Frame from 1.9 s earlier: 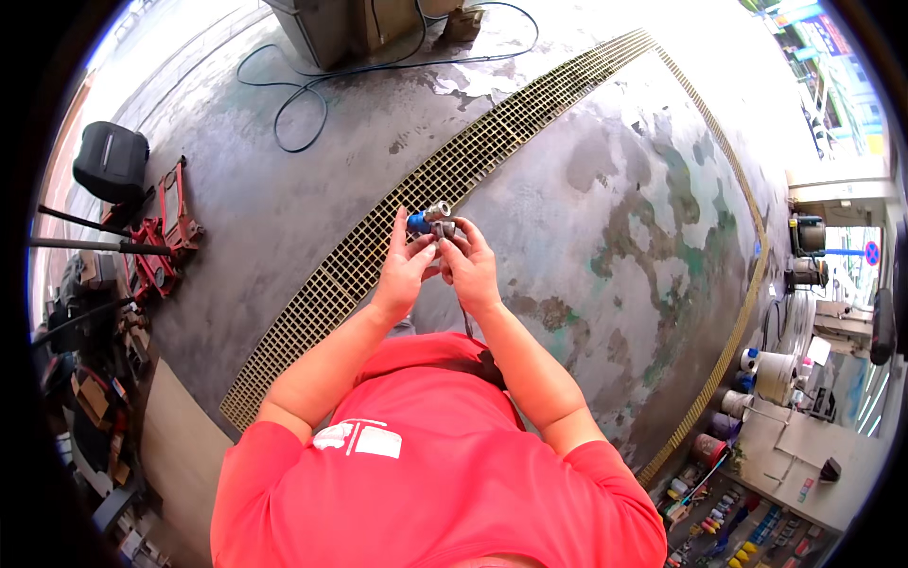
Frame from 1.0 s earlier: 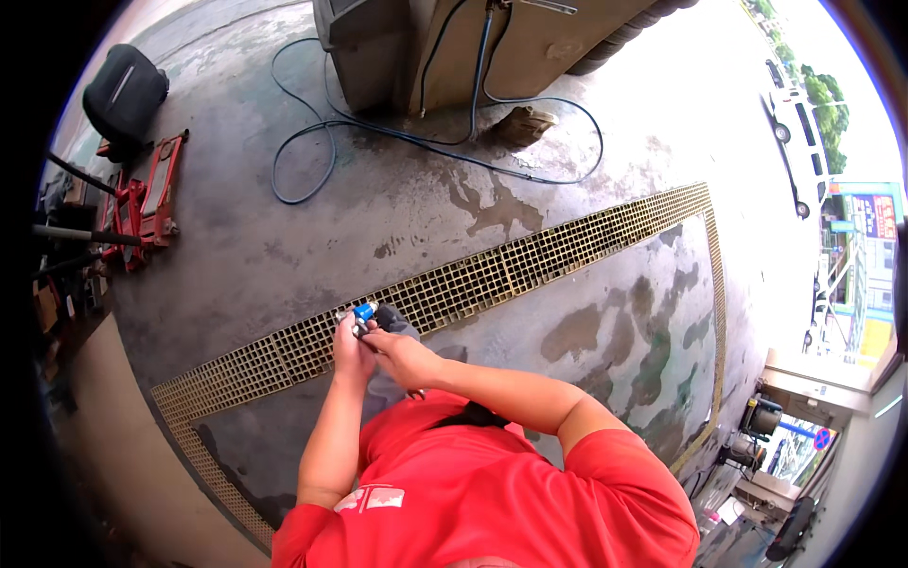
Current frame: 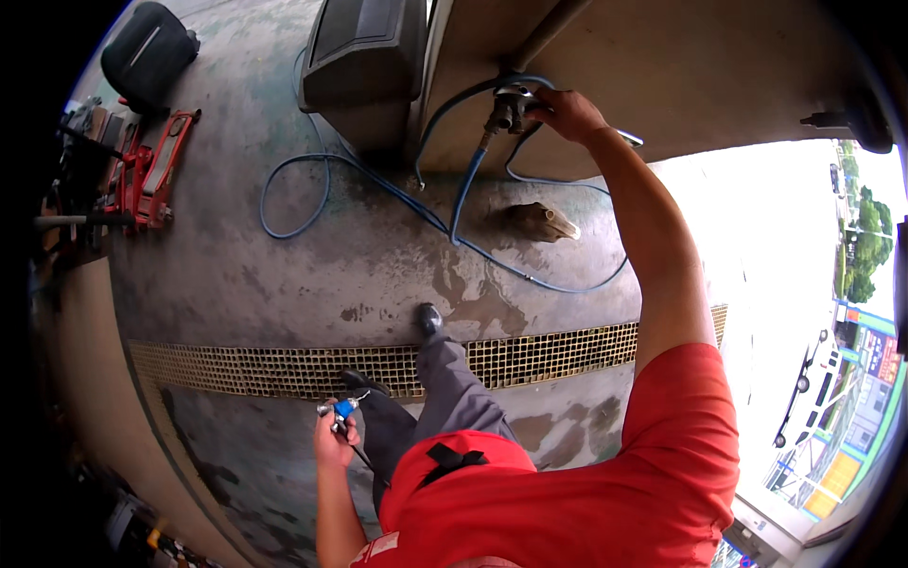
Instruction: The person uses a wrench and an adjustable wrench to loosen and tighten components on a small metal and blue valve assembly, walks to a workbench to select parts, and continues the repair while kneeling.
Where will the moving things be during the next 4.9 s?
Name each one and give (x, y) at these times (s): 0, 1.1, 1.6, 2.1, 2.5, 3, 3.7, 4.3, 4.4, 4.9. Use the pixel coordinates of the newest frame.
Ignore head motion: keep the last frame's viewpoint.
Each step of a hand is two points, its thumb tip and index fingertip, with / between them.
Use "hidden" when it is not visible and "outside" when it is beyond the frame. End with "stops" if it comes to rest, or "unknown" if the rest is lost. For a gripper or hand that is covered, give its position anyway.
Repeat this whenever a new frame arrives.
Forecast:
blue and metal valve assembly: (342, 410) (341, 376) (321, 350) (315, 318) (314, 297) (310, 295) (312, 284) stops
dark open-end wrench: (365, 459) (368, 427) (363, 384) (351, 332) (342, 302) (339, 296) stops
silver adjustable wrench: (582, 119) (577, 150) (410, 315) (342, 306) (323, 289) (320, 287) (322, 276) stops
left hand: (329, 412)/(332, 401) (330, 379)/(334, 368) (312, 356)/(316, 345) (309, 325)/(313, 316) (312, 301)/(312, 297) (307, 299)/(310, 294) (309, 289)/(309, 284) stops
right hand: (529, 115)/(533, 99) (575, 159)/(583, 158) (412, 324)/(418, 318) (346, 312)/(349, 306) (328, 292)/(329, 287) (324, 290)/(328, 283) (326, 280)/(331, 274) stops

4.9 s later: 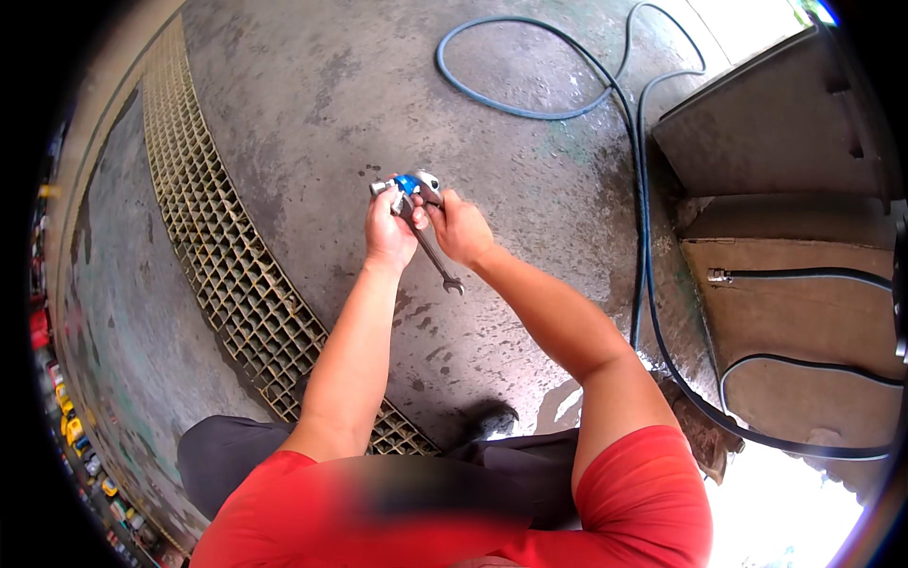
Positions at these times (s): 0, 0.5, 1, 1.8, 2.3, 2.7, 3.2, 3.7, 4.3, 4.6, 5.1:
blue and metal valve assembly: (403, 185) (384, 182) (364, 179) (400, 201) (423, 191) (433, 171) (430, 128) (409, 129) (407, 134) (411, 131) (415, 129)
dark open-end wrench: (430, 250) (424, 249) (394, 225) (462, 254) (469, 247) (475, 232) (462, 210) (428, 222) (434, 225) (437, 224) (425, 223)
silver adjustable wrench: (431, 193) (421, 197) (464, 298) (464, 298) (424, 266) (403, 255) (417, 215) (393, 197) (391, 188) (405, 215) (402, 181)
left hand: (393, 187)/(398, 176) (378, 183)/(382, 180) (363, 164)/(369, 174) (368, 196)/(374, 213) (431, 250)/(400, 241) (409, 240)/(405, 233) (414, 183)/(422, 178) (369, 179)/(393, 180) (374, 180)/(390, 180) (380, 180)/(402, 177) (406, 188)/(405, 190)
right hand: (428, 210)/(444, 206) (415, 211)/(433, 179) (402, 257)/(399, 225) (413, 206)/(407, 202) (442, 196)/(435, 194) (456, 177)/(452, 178) (460, 139)/(452, 143) (435, 147)/(426, 151) stops

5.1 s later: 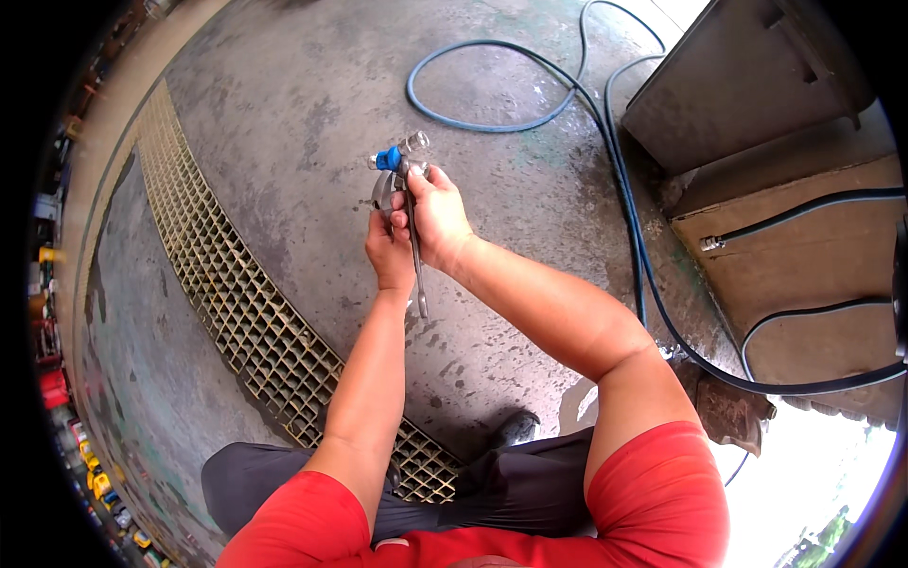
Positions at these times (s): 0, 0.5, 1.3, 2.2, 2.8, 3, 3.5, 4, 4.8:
blue and metal valve assembly: (393, 156) (392, 164) (394, 173) (396, 204) (387, 218) (383, 219) (369, 227) (379, 220) (386, 219)
dark open-end wrench: (414, 239) (413, 246) (418, 257) (444, 270) (412, 254) (402, 253) (386, 255) (408, 270) (419, 264)
silver adjustable wrench: (387, 203) (378, 204) (383, 218) (406, 266) (407, 277) (390, 259) (371, 258) (386, 258) (409, 286)
left hand: (396, 213)/(396, 215) (386, 212)/(388, 216) (375, 202)/(388, 204) (359, 208)/(394, 223) (356, 227)/(385, 234) (352, 227)/(384, 234) (342, 237)/(374, 242) (349, 233)/(377, 240) (359, 232)/(380, 230)
right hand: (412, 168)/(407, 171) (411, 179)/(405, 184) (409, 186)/(405, 195) (414, 214)/(409, 234) (407, 256)/(415, 279) (404, 258)/(413, 281) (385, 270)/(397, 285) (400, 280)/(410, 296) (417, 275)/(430, 290)

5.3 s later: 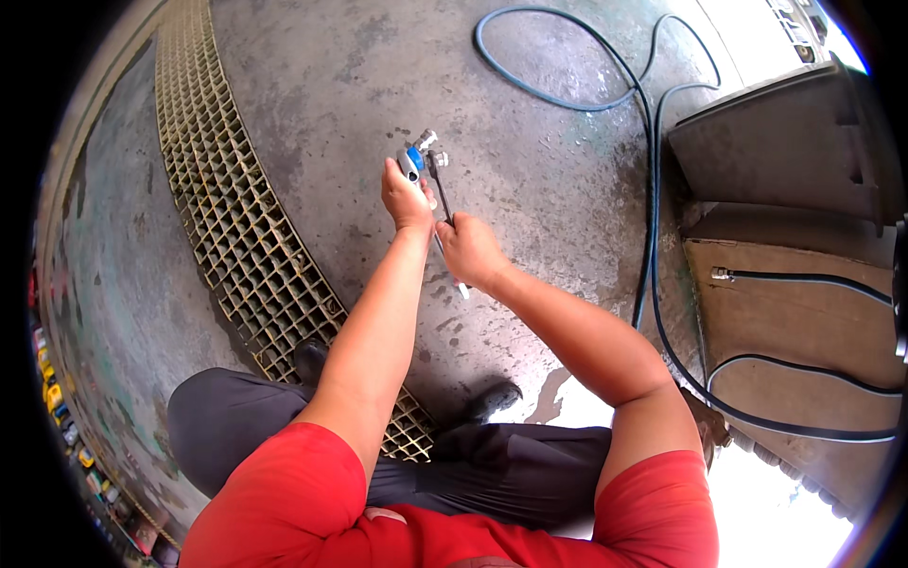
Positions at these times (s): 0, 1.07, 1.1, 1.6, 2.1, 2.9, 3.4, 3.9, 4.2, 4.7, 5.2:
blue and metal valve assembly: (420, 155) (429, 152) (433, 152) (473, 166) (443, 139) (434, 131) (437, 135) (439, 135) (444, 139) (420, 128) (426, 130)
dark open-end wrench: (447, 213) (461, 207) (465, 208) (524, 167) (507, 193) (470, 197) (462, 197) (465, 194) (461, 205) (481, 193) (464, 195)
silver adjustable wrench: (433, 227) (440, 220) (443, 220) (430, 233) (437, 221) (424, 224) (432, 227) (423, 231) (426, 150) (409, 212) (427, 226)
left hand: (388, 161)/(410, 165) (398, 159)/(430, 172) (401, 155)/(431, 168) (445, 147)/(460, 183) (408, 137)/(430, 153) (397, 134)/(417, 142) (401, 135)/(422, 148) (403, 135)/(420, 144) (413, 132)/(414, 128) (388, 126)/(407, 138) (393, 136)/(414, 149)
right hand: (440, 226)/(448, 241) (464, 229)/(471, 223) (464, 227)/(472, 221) (547, 159)/(541, 152) (507, 217)/(510, 226) (463, 217)/(471, 234) (460, 208)/(469, 217) (463, 206)/(473, 217) (457, 211)/(464, 224) (471, 203)/(482, 224) (465, 213)/(476, 221)

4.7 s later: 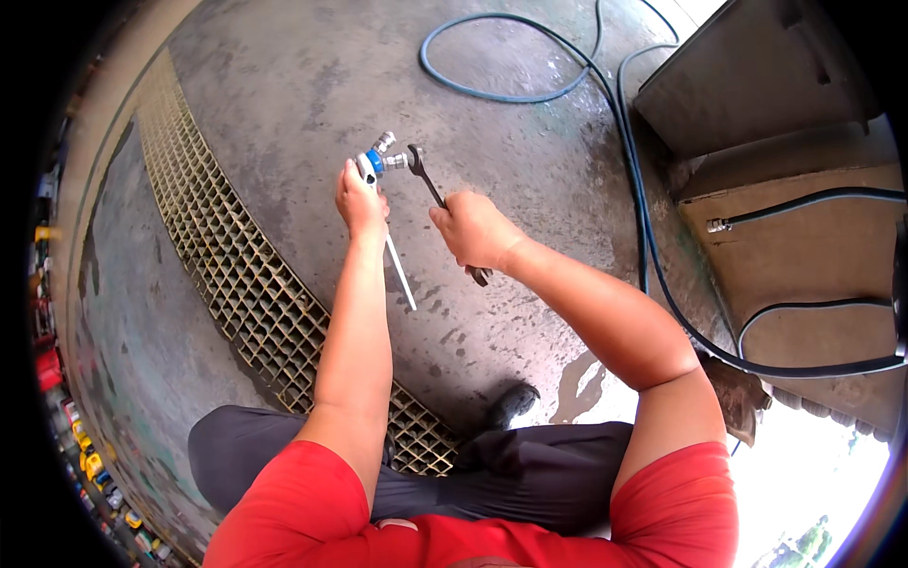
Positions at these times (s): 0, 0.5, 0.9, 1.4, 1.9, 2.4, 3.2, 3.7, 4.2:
blue and metal valve assembly: (379, 158) (385, 158) (393, 162) (384, 161) (385, 158) (387, 161) (386, 170) (378, 174) (414, 176)
dark open-end wrench: (441, 203) (431, 209) (433, 209) (427, 211) (428, 219) (426, 222) (414, 216) (403, 215) (448, 188)
silver adjustable wrench: (387, 237) (407, 246) (410, 249) (372, 178) (401, 240) (406, 243) (405, 237) (386, 216) (400, 248)
left hand: (349, 162)/(370, 169) (356, 171)/(379, 178) (361, 168)/(384, 177) (351, 167)/(359, 162) (354, 169)/(372, 167) (356, 173)/(373, 172) (356, 185)/(380, 189) (352, 186)/(381, 197) (384, 173)/(418, 193)
right hand: (433, 214)/(450, 231) (435, 225)/(449, 231) (435, 222)/(449, 228) (422, 219)/(438, 237) (426, 231)/(439, 240) (435, 244)/(437, 244) (413, 227)/(426, 239) (402, 224)/(416, 237) (443, 197)/(448, 188)

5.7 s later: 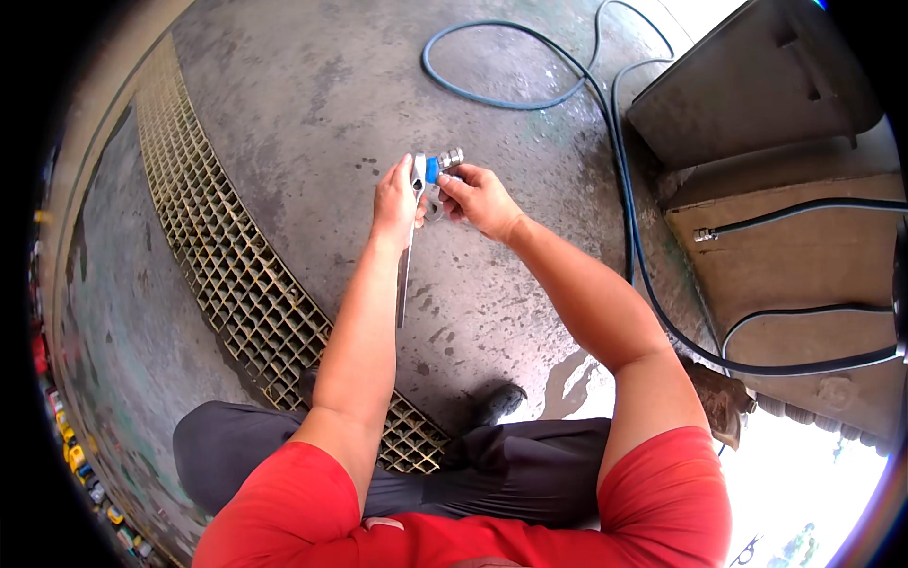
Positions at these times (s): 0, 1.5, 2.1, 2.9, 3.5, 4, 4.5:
blue and metal valve assembly: (436, 168) (437, 165) (435, 169) (431, 162) (425, 160) stops
silver adjustable wrench: (409, 239) (405, 236) (401, 235) (405, 226) (406, 210) (407, 215) (411, 223)
left hand: (403, 158)/(418, 177) (403, 156)/(421, 173) (400, 156)/(420, 171) (396, 151)/(416, 170) (390, 153)/(413, 151) (384, 156)/(408, 153) (385, 157)/(409, 165)
right hand: (441, 176)/(440, 186) (443, 182)/(441, 188) (440, 179)/(437, 192) (443, 166)/(438, 186) (456, 153)/(437, 179) (435, 167)/(432, 179) (436, 160)/(428, 181)

